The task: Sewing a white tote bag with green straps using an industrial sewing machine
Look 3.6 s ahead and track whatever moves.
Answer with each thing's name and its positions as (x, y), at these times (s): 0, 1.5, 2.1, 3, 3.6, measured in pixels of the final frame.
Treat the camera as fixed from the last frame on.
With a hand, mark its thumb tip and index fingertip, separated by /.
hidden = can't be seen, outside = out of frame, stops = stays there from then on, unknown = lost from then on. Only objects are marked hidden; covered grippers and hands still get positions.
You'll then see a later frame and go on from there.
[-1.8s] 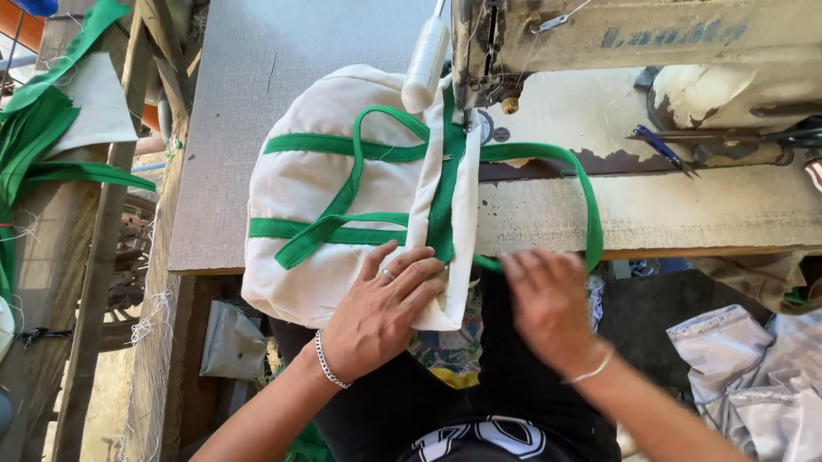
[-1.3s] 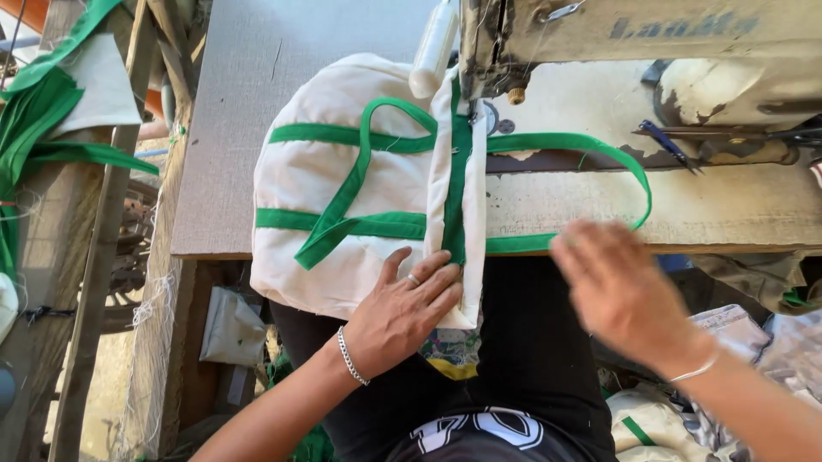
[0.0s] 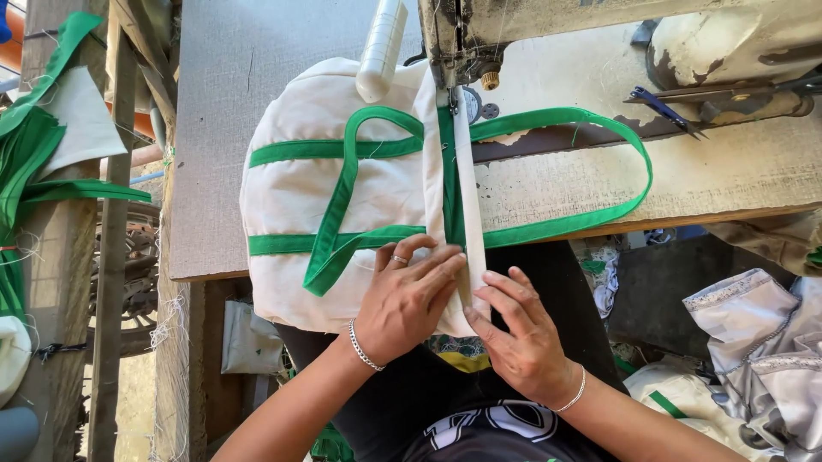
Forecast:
left hand: (456, 277)/(463, 260) (445, 295)/(463, 295) (450, 286)/(463, 273) (438, 308)/(439, 316) (456, 276)/(450, 269)
right hand: (476, 320)/(464, 308) (470, 308)/(460, 298) (470, 302)/(456, 296) (452, 307)/(439, 293) (473, 321)/(452, 309)

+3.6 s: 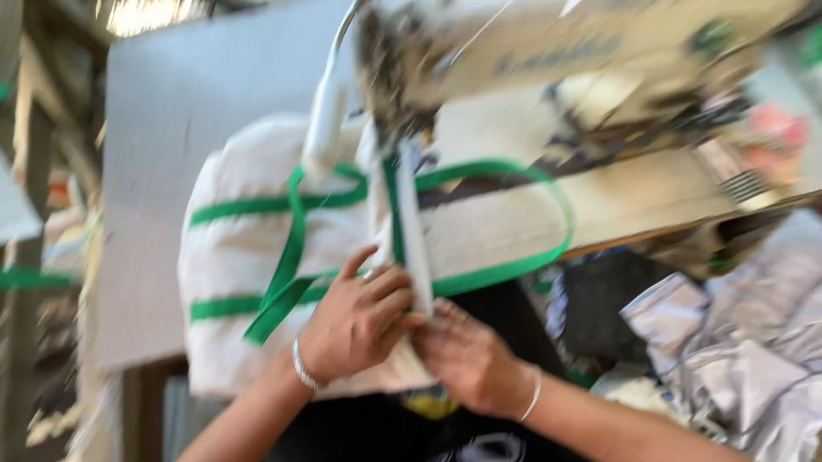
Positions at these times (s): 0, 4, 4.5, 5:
white tote bag with green straps: (308, 254) hidden hidden (358, 204)

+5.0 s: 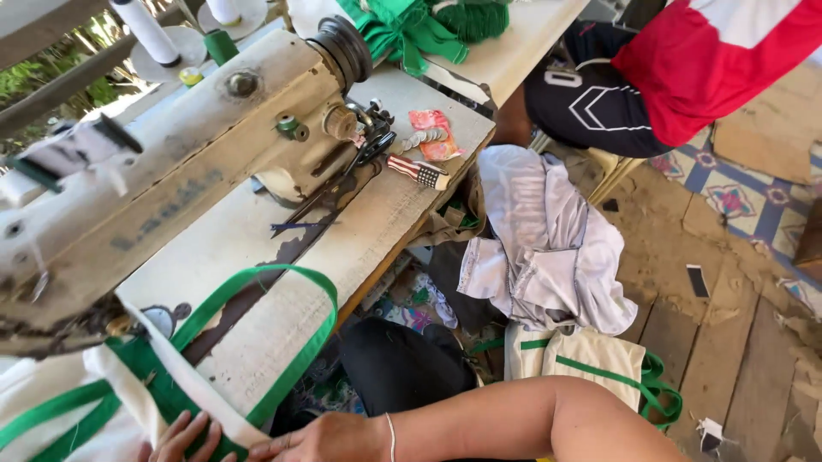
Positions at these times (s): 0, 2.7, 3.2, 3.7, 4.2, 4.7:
white tote bag with green straps: (103, 411) hidden hidden (60, 408) outside outside

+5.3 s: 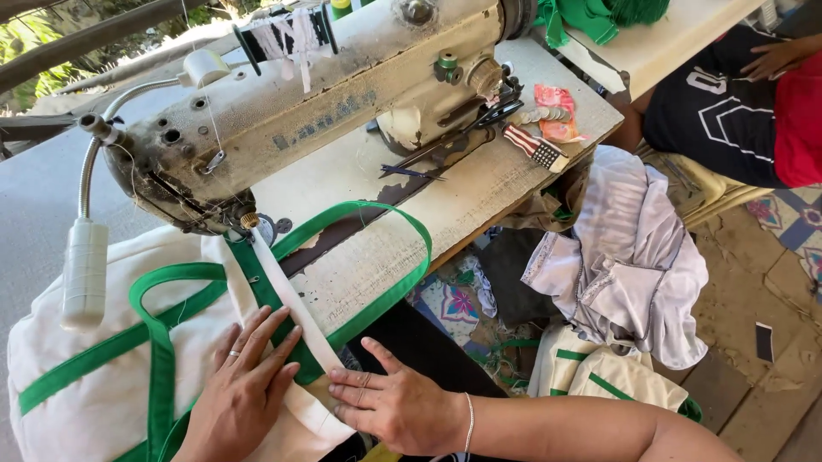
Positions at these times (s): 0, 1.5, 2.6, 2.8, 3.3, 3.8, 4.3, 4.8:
white tote bag with green straps: (161, 353) (175, 377) (175, 360) (176, 361) (175, 355) (163, 336) (152, 325) (149, 330)
left hand: (294, 366)/(302, 327) (305, 388)/(307, 351) (301, 399)/(307, 353) (302, 400)/(311, 354) (297, 391)/(307, 345) (283, 373)/(299, 328) (294, 380)/(292, 324) (317, 393)/(292, 329)
right hand: (355, 426)/(332, 409) (356, 415)/(324, 409) (354, 399)/(319, 394) (353, 399)/(320, 395) (353, 394)/(316, 386) (336, 376)/(303, 367) (317, 363)/(294, 353) (318, 365)/(304, 364)

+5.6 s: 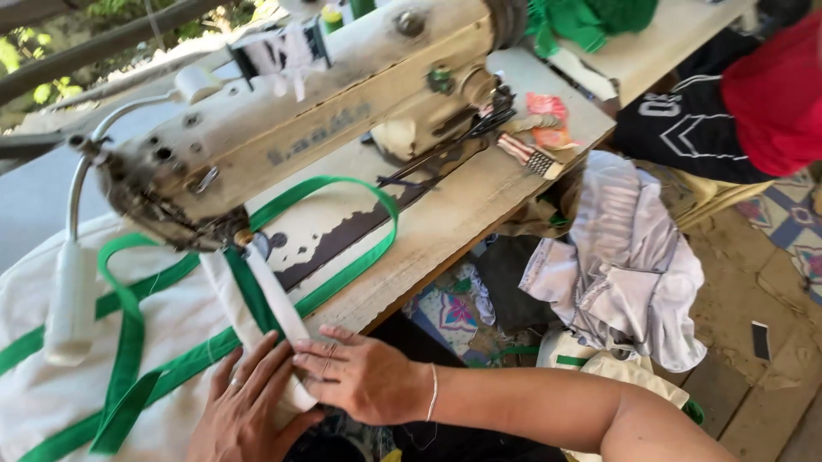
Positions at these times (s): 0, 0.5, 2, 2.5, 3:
white tote bag with green straps: (141, 353) (165, 327) (120, 322) (90, 292) (82, 278)
left hand: (321, 413)/(297, 349) (306, 403)/(303, 350) (298, 405)/(277, 328) (281, 359)/(257, 284) (266, 340)/(245, 280)
right hand: (312, 394)/(298, 382) (324, 388)/(307, 374) (305, 356)/(281, 358) (284, 314)/(263, 318) (271, 300)/(252, 303)

